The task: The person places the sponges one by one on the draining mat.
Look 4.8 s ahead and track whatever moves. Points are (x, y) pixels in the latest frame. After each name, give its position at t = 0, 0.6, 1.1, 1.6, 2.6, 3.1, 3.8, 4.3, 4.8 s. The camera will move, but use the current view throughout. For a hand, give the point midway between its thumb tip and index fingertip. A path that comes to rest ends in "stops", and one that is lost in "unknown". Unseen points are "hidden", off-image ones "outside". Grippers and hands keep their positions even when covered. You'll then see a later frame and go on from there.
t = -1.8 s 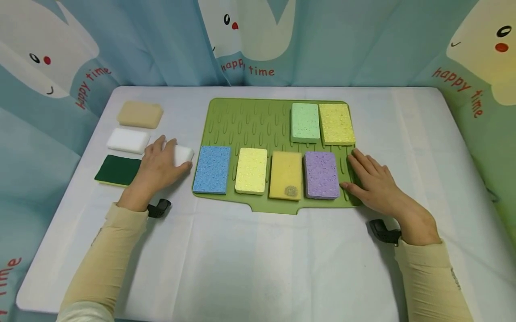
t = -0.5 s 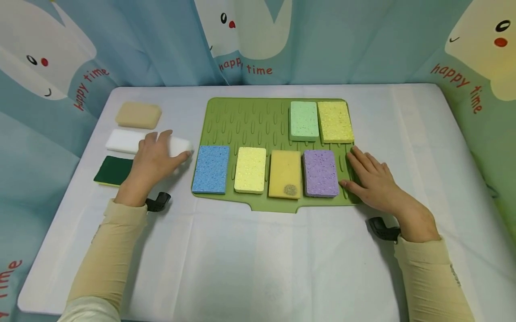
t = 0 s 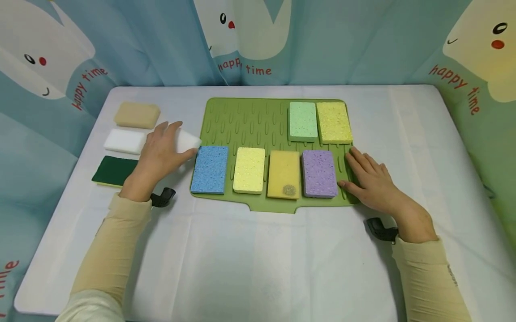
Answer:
white sponge: (182, 140) (189, 137) (201, 130) (219, 123) (245, 119) (255, 117) (269, 119) (274, 120) (277, 121)
left hand: (197, 137) (202, 131) (214, 124) (232, 118) (259, 114) (270, 116) (285, 118) (290, 118) (293, 119)

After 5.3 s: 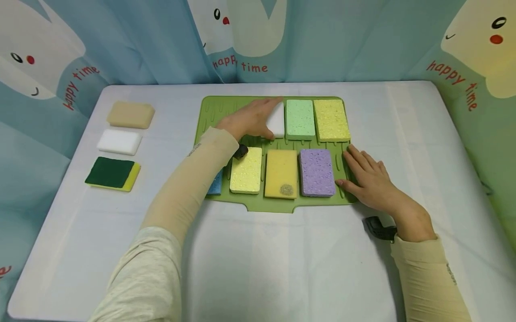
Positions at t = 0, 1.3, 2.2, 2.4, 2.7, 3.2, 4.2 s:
left hand: (289, 117) (265, 106) (220, 114) (212, 119) (198, 124) (161, 135) (129, 159)

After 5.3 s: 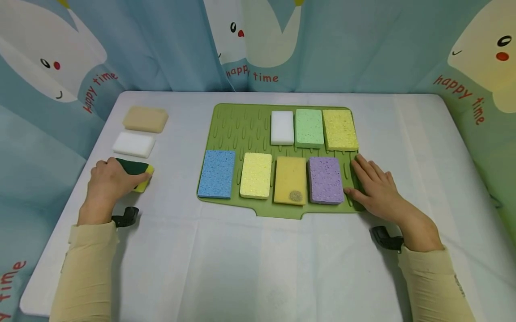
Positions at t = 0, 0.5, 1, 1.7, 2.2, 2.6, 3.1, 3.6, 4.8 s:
green and yellow scouring sponge: (131, 174) (132, 171) (136, 162) (149, 152) (159, 143) (167, 136) (182, 132) (198, 127) (242, 122)
left hand: (141, 173) (142, 170) (145, 161) (167, 149) (179, 145) (187, 139) (198, 129) (216, 127) (261, 121)

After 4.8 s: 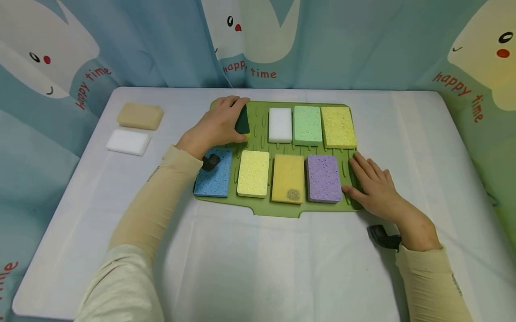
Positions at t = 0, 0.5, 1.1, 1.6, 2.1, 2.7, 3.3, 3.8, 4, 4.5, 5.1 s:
green and yellow scouring sponge: (239, 120) (248, 121) (252, 122) stops
left hand: (258, 119) (268, 121) (274, 122) unknown

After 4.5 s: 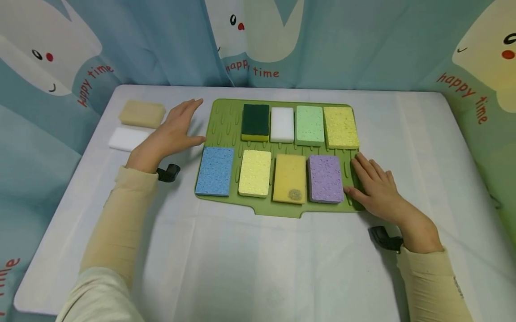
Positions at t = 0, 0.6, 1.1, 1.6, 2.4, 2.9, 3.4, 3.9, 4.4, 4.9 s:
white sponge: (130, 139) (130, 139) (130, 139) (130, 139) (133, 138) (134, 139) (139, 139) (147, 139) (165, 131) (210, 130)
left hand: (213, 118) (190, 122) (172, 127) (154, 128) (149, 133) (149, 133) (153, 134) (163, 134) (183, 128) (227, 128)

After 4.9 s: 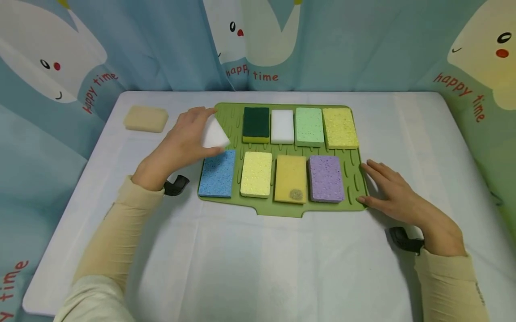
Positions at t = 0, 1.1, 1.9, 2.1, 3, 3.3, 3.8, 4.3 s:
white sponge: (212, 131) (277, 136) (339, 152) (354, 162) (358, 177) stops
left hand: (228, 130) (296, 137) (358, 155) (374, 164) (377, 184) (374, 181) (357, 161) (318, 127)

